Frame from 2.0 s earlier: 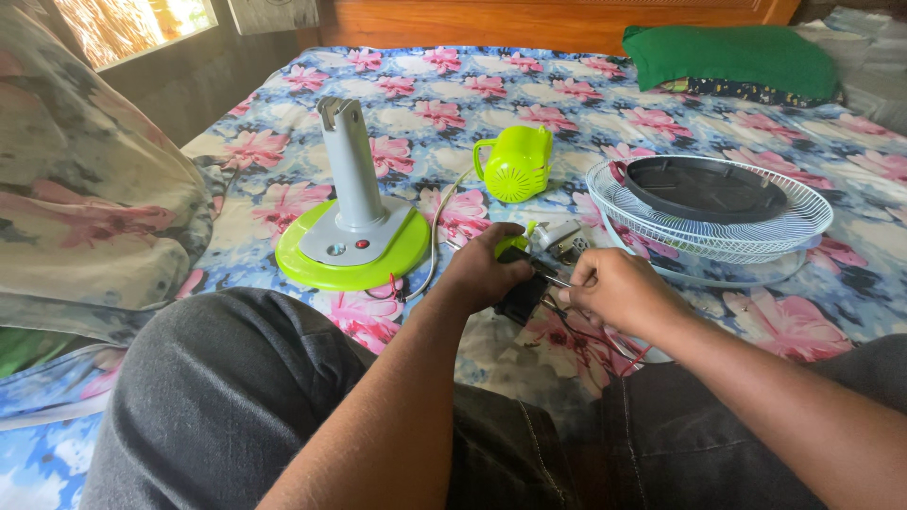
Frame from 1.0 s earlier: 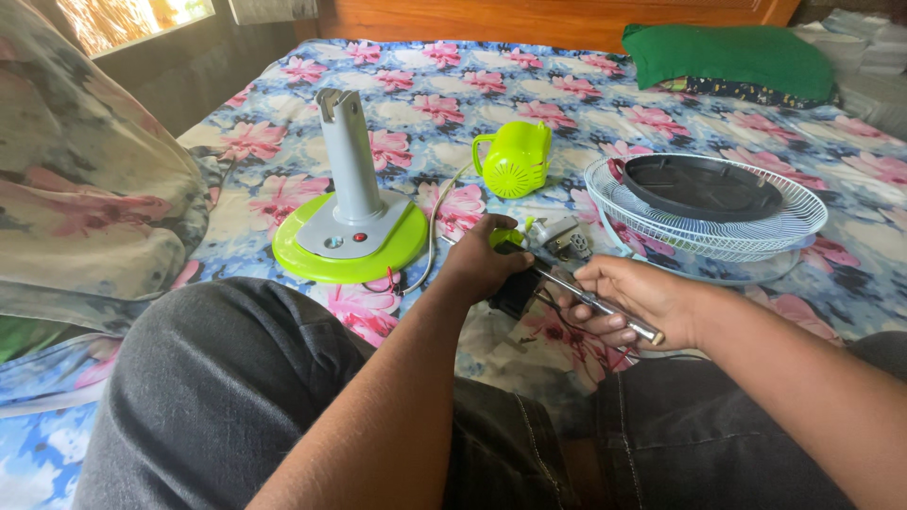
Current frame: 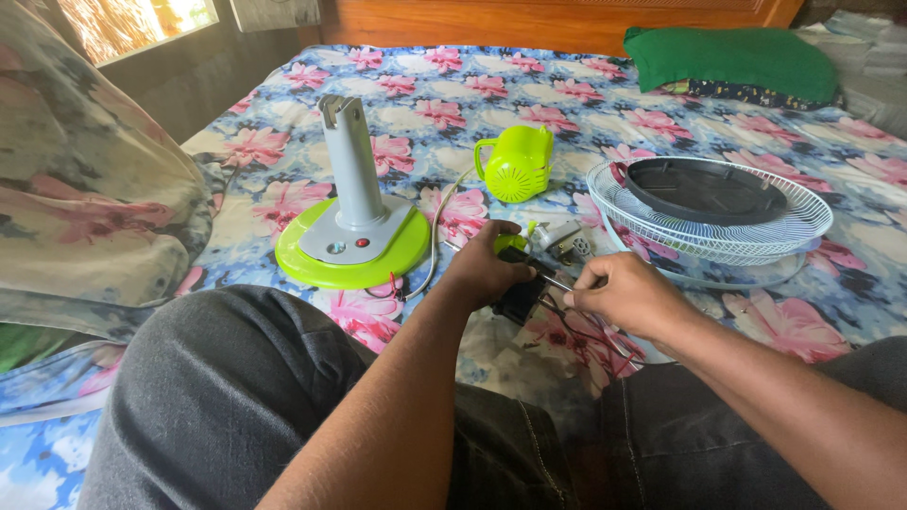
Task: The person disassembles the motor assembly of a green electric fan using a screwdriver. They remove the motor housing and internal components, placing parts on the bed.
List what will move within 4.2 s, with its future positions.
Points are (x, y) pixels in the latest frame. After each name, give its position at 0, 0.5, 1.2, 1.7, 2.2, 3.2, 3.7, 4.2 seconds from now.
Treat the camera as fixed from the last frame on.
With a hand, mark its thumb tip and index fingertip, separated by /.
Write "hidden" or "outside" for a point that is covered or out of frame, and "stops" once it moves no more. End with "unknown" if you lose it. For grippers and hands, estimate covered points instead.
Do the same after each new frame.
black fan motor with green bracket: (519, 288) (519, 290) (519, 290) (513, 280) (501, 280) (486, 314) (486, 297) (487, 298)
clear-handled screwdriver: (567, 289) (562, 287) (614, 346) (604, 322) (595, 301) (656, 356) (649, 316) (601, 306)
left hand: (532, 278)/(515, 233) (531, 283)/(516, 235) (531, 286)/(517, 233) (519, 267)/(501, 226) (504, 250)/(478, 227) (495, 272)/(487, 257) (477, 257)/(458, 253) (475, 263)/(461, 259)
right hand: (566, 299)/(581, 308) (560, 294)/(576, 301) (544, 284)/(557, 269) (561, 300)/(563, 295) (567, 320)/(561, 319) (577, 326)/(574, 316) (598, 277)/(596, 281) (579, 290)/(556, 284)

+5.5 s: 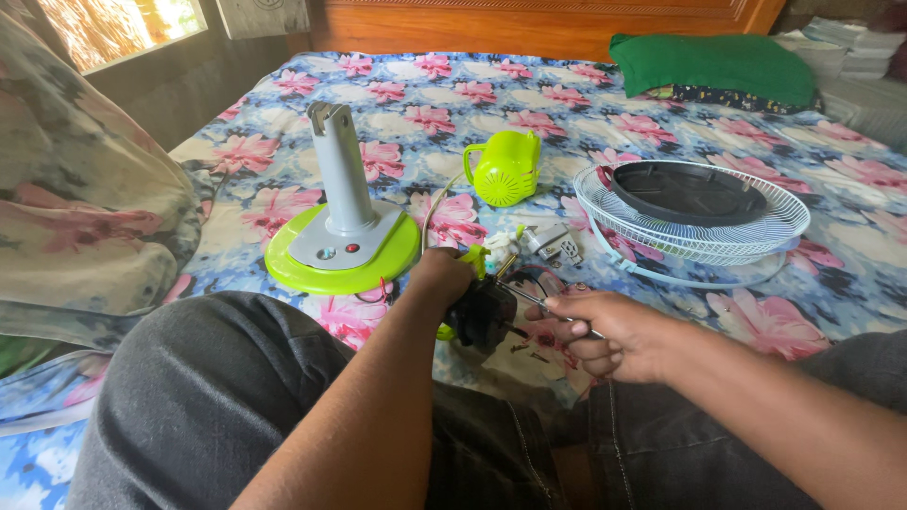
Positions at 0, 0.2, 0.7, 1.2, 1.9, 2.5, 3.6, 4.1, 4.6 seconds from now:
clear-handled screwdriver: (558, 310) (556, 304) (561, 305) (564, 316) (569, 324) (562, 307) (552, 317) (544, 316) (580, 349)
left hand: (472, 272)/(463, 258) (474, 271)/(463, 257) (501, 278)/(468, 262) (505, 280)/(476, 265) (507, 287)/(474, 269) (504, 285)/(475, 269) (512, 295)/(478, 266) (516, 310)/(477, 266) (516, 309)/(475, 264)
right hand: (555, 300)/(536, 316) (545, 311)/(538, 303) (553, 307)/(543, 295) (554, 302)/(544, 314) (547, 318)/(537, 327) (554, 318)/(546, 312) (549, 324)/(557, 333) (538, 321)/(555, 325) (540, 316)/(551, 324)

